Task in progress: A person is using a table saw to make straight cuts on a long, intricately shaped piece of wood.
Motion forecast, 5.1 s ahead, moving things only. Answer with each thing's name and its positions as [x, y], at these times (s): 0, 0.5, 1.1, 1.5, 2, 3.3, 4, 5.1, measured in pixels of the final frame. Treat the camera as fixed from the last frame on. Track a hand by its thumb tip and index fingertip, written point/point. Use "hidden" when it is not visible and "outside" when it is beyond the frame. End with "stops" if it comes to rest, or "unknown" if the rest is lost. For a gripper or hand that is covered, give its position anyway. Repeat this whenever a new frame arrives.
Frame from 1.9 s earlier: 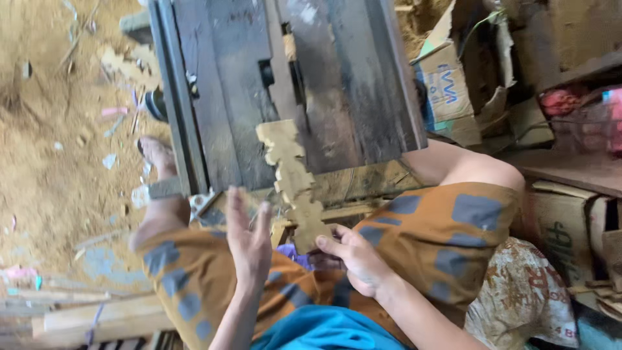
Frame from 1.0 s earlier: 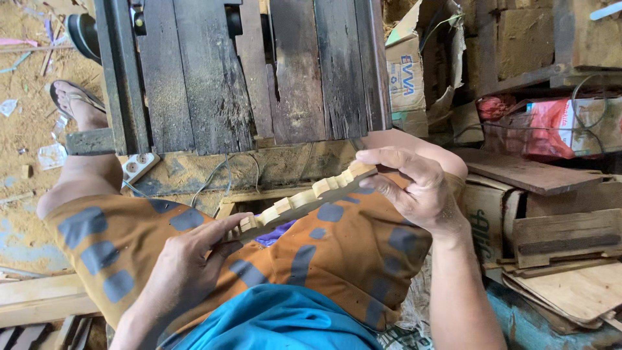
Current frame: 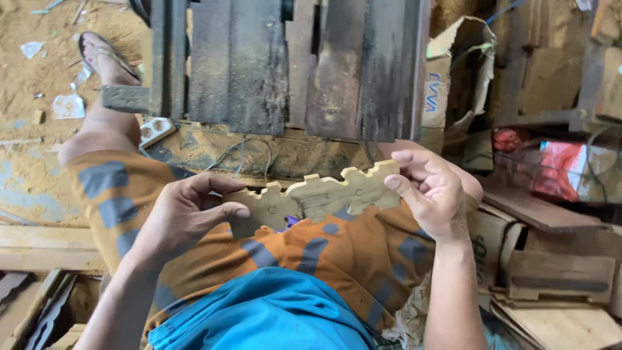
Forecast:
notched light wooden slat: [313, 198] [256, 197] [249, 187] [245, 196] [251, 195] [257, 199] [293, 204] [329, 126]
left hand: [242, 210]/[241, 186] [185, 212]/[176, 200] [170, 239]/[143, 179] [179, 235]/[159, 188] [188, 236]/[169, 185] [188, 233]/[173, 180] [213, 239]/[208, 189] [313, 189]/[280, 166]
right hand: [394, 177]/[399, 156] [336, 168]/[341, 150] [339, 162]/[350, 140] [334, 175]/[344, 153] [335, 180]/[349, 140] [335, 212]/[342, 154] [372, 209]/[391, 157] [362, 89]/[373, 72]

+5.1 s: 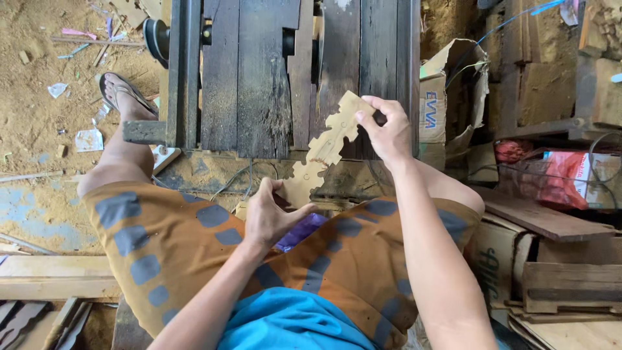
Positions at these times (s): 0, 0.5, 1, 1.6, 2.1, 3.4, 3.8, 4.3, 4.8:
notched light wooden slat: [327, 149] [326, 146] [330, 148] [333, 142] [334, 141] [334, 137] stops
left hand: [315, 209]/[283, 188] [323, 206]/[287, 184] [313, 193]/[302, 194] [325, 189]/[319, 193] [330, 187]/[323, 192] [327, 187]/[319, 190] [328, 185]/[320, 188] stops
right hand: [356, 113]/[365, 97] [355, 111]/[361, 96] [350, 104]/[353, 88] [342, 94]/[348, 77] [342, 92]/[345, 77] [343, 88]/[343, 74] stops

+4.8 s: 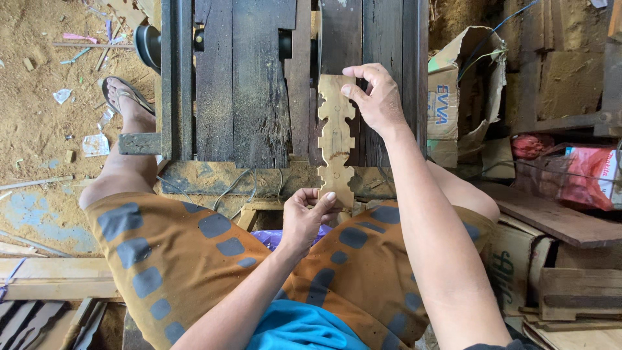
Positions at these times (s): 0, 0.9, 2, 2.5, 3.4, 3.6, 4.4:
notched light wooden slat: [336, 142] [336, 139] [337, 135] [337, 131] [337, 122] [338, 120] [337, 117]
left hand: [332, 194]/[324, 196] [334, 190]/[326, 193] [333, 188]/[325, 191] [334, 184]/[326, 188] [335, 177]/[329, 180] [336, 175]/[328, 178] [331, 179]/[324, 178]
right hand: [345, 89]/[344, 73] [343, 83]/[345, 69] [346, 82]/[345, 66] [344, 78]/[345, 62] [345, 68]/[347, 55] [346, 66]/[347, 53] [347, 63]/[348, 49]

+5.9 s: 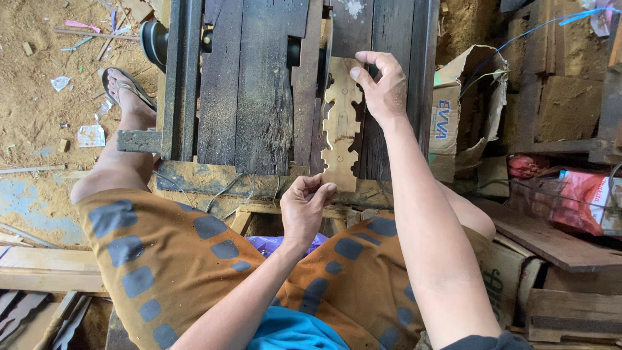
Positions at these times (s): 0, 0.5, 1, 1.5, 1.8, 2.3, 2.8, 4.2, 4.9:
notched light wooden slat: [342, 123] [342, 121] [343, 119] [342, 117] [344, 126] [343, 187] [310, 225] [327, 168] [338, 145]
left hand: [332, 185]/[324, 181] [332, 182]/[324, 179] [333, 179]/[326, 177] [334, 176]/[326, 175] [331, 188]/[321, 180] [254, 220]/[266, 219] [243, 259]/[242, 222] [300, 213]/[297, 205] [321, 212]/[305, 175]
right hand: [355, 71]/[358, 57] [355, 68]/[358, 53] [355, 65]/[358, 51] [355, 63]/[358, 48] [361, 72]/[369, 57] [403, 174]/[403, 157] [388, 202]/[389, 190] [359, 162]/[376, 156] [350, 157]/[353, 149]

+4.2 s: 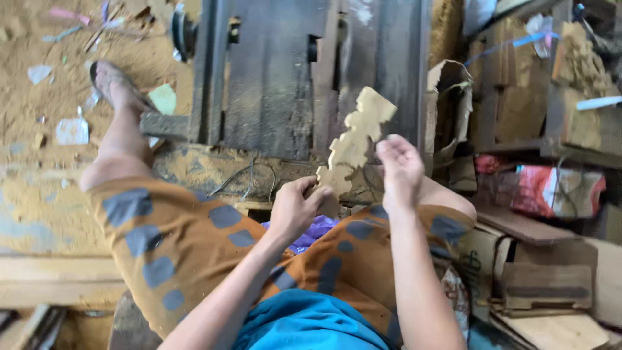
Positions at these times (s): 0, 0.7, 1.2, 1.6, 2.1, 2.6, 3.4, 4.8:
notched light wooden slat: [352, 148] [342, 132] [349, 119] [349, 104] [347, 99] [347, 96] [347, 93] [347, 90]
left hand: [328, 189]/[322, 183] [346, 188]/[332, 153] [352, 176]/[355, 158] [359, 161]/[357, 145] [359, 156]/[358, 141] [356, 151]/[357, 137] [356, 146]/[355, 135] [356, 143]/[356, 131]
right hand: [381, 141]/[394, 137] [368, 140]/[371, 133] [378, 125]/[375, 115] [379, 105]/[376, 100] [378, 100]/[375, 95] [379, 96]/[374, 90] [377, 94]/[374, 86] [377, 90]/[374, 82]

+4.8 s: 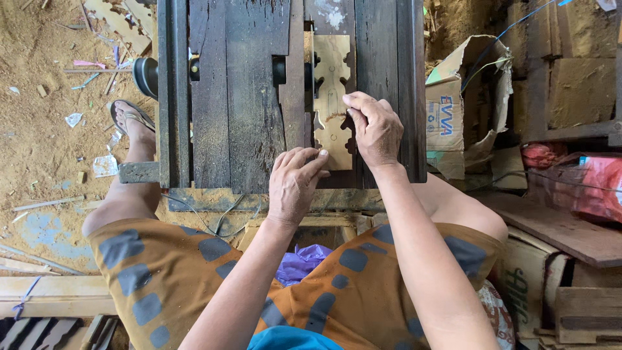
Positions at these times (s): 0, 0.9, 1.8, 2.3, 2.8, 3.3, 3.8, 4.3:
notched light wooden slat: [332, 102] [337, 99] [92, 136] [139, 93] [135, 35] stops
left hand: [330, 171]/[328, 158] [326, 168]/[328, 154] [38, 231]/[11, 198] [98, 98]/[104, 99] [50, 126]/[59, 124] outside outside outside
right hand: [349, 108]/[344, 100] [352, 104]/[345, 99] [163, 303]/[148, 284] unknown

